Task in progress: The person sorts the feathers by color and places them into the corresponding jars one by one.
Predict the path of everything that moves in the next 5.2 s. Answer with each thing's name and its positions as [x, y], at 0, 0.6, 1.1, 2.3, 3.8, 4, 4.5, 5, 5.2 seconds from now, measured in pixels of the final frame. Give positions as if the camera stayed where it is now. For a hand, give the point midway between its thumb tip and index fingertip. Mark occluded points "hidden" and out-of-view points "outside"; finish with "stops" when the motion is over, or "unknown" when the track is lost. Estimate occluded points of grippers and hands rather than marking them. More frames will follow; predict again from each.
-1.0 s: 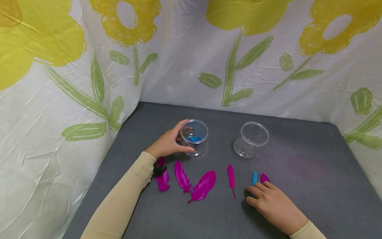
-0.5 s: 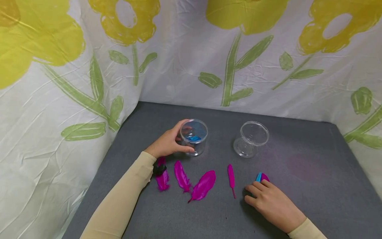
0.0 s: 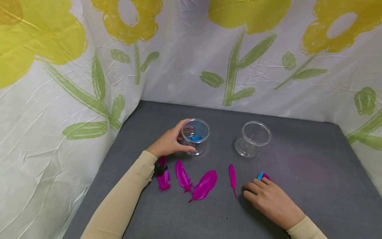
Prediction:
small blue feather: [260, 177] hidden hidden [215, 135] [194, 134] [195, 137] stops
right hand: [246, 194] [233, 184] [225, 171] [213, 135] [188, 128] [189, 130] [194, 133] [227, 132] [254, 132]

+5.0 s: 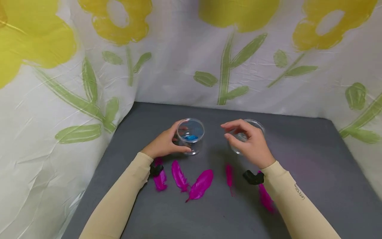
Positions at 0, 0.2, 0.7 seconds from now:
left hand: [185, 134] [187, 134] [170, 139]
right hand: [221, 132] [247, 131] [262, 127]

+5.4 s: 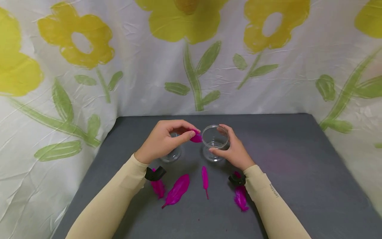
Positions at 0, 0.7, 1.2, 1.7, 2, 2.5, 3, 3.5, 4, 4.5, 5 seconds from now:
short fluffy magenta feather: [196, 136] [214, 134] [213, 134] [213, 146] stops
left hand: [193, 134] [213, 128] [213, 131] [211, 135] [208, 137] [185, 150] [160, 175] [158, 189] [159, 192] stops

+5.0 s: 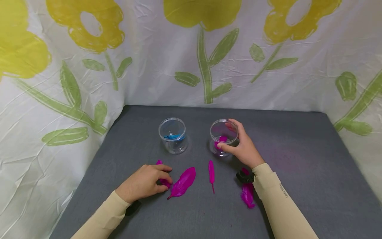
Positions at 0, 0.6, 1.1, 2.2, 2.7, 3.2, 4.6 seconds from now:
ragged magenta feather: [163, 176] [163, 175] [169, 171] [210, 142] [222, 130] [222, 129] [223, 139]
left hand: [166, 185] [166, 183] [170, 175] [208, 143] [219, 129] [221, 126] [216, 135]

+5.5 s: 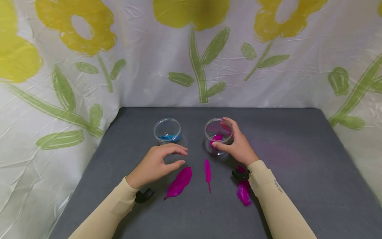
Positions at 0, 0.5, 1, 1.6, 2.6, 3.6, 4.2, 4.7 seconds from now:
large broad magenta feather: [179, 183] [179, 183] [179, 183] [179, 182] [180, 183] [183, 179] [185, 170] [188, 161]
left hand: [183, 160] [167, 174] [165, 185] [166, 194] [162, 198] [165, 186] [166, 178] [169, 170]

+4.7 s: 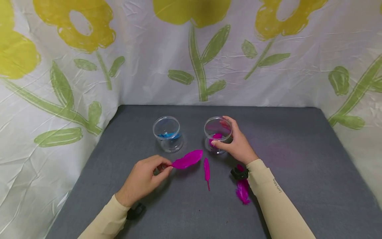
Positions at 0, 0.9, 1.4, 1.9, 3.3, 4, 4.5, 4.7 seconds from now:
large broad magenta feather: [187, 160] [198, 132] [209, 131] [218, 130] [217, 137] stops
left hand: [168, 168] [178, 139] [191, 134] [202, 131] [199, 131] [199, 161] [205, 178] [206, 183]

